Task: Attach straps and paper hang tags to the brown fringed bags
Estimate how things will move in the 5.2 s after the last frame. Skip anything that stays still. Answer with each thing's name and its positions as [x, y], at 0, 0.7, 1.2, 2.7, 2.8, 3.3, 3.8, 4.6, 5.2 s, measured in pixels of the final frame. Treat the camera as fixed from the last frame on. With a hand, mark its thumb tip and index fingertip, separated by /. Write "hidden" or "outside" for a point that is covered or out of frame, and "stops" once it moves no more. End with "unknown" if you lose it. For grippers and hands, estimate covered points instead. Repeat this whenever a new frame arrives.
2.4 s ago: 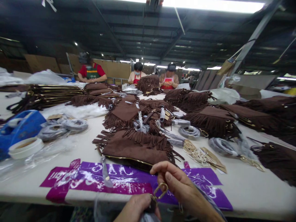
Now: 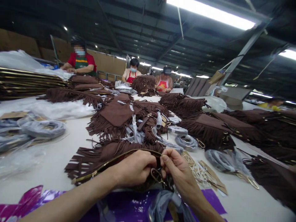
brown fringed bag: [116, 163] [113, 167] [110, 168] [109, 165] [109, 165] [113, 168] [120, 164] [128, 165] [131, 163]
coiled strap in plastic wrap: [169, 208] [169, 209] [167, 210] [159, 202] [159, 202] [162, 209] outside outside outside
brown paper hang tag: hidden hidden hidden hidden hidden hidden [168, 215] [172, 213] [172, 209]
left hand: [149, 168]/[155, 174] [162, 172]/[161, 176] [158, 168]/[154, 170] [157, 169]/[153, 174] [155, 168]/[154, 173] [157, 178]/[160, 190] [146, 174]/[150, 177] unknown
right hand: [163, 155]/[163, 160] [152, 154]/[155, 160] [160, 155]/[159, 159] [158, 166]/[157, 168] [162, 163]/[159, 166] [156, 167]/[155, 170] [166, 190]/[165, 199] [169, 181]/[167, 187] [169, 176]/[166, 181]

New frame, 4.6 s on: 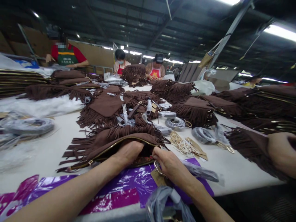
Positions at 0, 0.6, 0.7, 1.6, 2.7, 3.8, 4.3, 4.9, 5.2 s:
brown fringed bag: [118, 147] [120, 145] [120, 145] [113, 145] [103, 150] [104, 150] [105, 152] stops
coiled strap in plastic wrap: [167, 207] [173, 207] [173, 206] [163, 187] [156, 173] stops
brown paper hang tag: [159, 179] [159, 176] [158, 175] [154, 165] hidden hidden hidden hidden hidden
right hand: [157, 156]/[155, 160] [156, 152]/[154, 156] [156, 151]/[154, 155] [151, 145]/[148, 147] [163, 130]/[155, 131] [156, 143]/[154, 148] [155, 144]/[154, 151] [155, 147]/[155, 154] [154, 148]/[154, 156]

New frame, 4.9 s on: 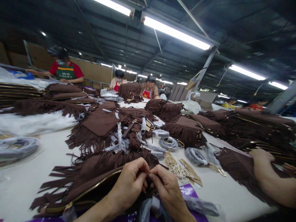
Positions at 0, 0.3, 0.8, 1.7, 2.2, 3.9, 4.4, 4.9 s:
brown fringed bag: [99, 180] [99, 180] [100, 183] [101, 180] [100, 180] [130, 184] [115, 180] [111, 174]
coiled strap in plastic wrap: [154, 210] [154, 210] [154, 210] [154, 210] [154, 210] hidden [136, 204] [158, 211]
left hand: [146, 174]/[148, 178] [146, 173]/[143, 179] [144, 178]/[144, 185] [147, 174]/[150, 183] [145, 175]/[146, 183] [113, 179]/[115, 187] [101, 169]/[104, 174] [90, 187]/[107, 174]

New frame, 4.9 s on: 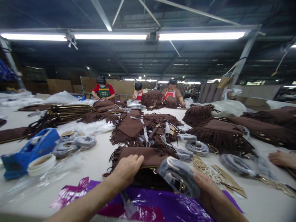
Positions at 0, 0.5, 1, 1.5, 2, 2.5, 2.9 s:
brown fringed bag: [143, 162] [153, 168] [149, 164] [148, 163] [151, 163] [159, 169] [162, 154]
brown paper hang tag: hidden hidden [184, 191] [184, 191] [181, 198] [183, 198] [199, 184]
left hand: [131, 168]/[141, 162] [140, 162]/[150, 160] [119, 177]/[129, 167] [114, 178]/[122, 175] [115, 165]/[120, 168] [153, 156]/[156, 160] [167, 141]/[161, 138]
right hand: [191, 175]/[176, 173] [154, 178]/[153, 178] [154, 190]/[149, 186] [126, 189]/[123, 183] [189, 189]/[183, 188] [192, 180]/[183, 175] [193, 140]/[194, 144]

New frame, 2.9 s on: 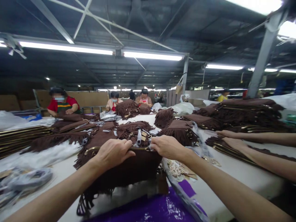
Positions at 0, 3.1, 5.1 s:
brown fringed bag: [127, 166] [105, 160] [99, 153]
left hand: [132, 152]/[127, 150] [100, 180]/[110, 168] outside
right hand: [152, 145]/[154, 148] [137, 183]/[131, 175] [47, 212]/outside

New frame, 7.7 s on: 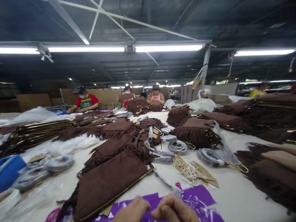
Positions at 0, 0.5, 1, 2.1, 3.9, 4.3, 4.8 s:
brown fringed bag: [110, 183] [115, 180] [112, 185] [115, 181] [120, 178] [124, 174] [123, 174]
coiled strap in plastic wrap: hidden hidden hidden hidden [101, 161] [95, 165] [93, 168]
left hand: [139, 221]/[143, 199] [111, 167]/[109, 175] [108, 170]/[106, 176] [90, 189]/[96, 181] [101, 156]/[99, 155] [92, 180]/[98, 180] [93, 177]/[99, 174]

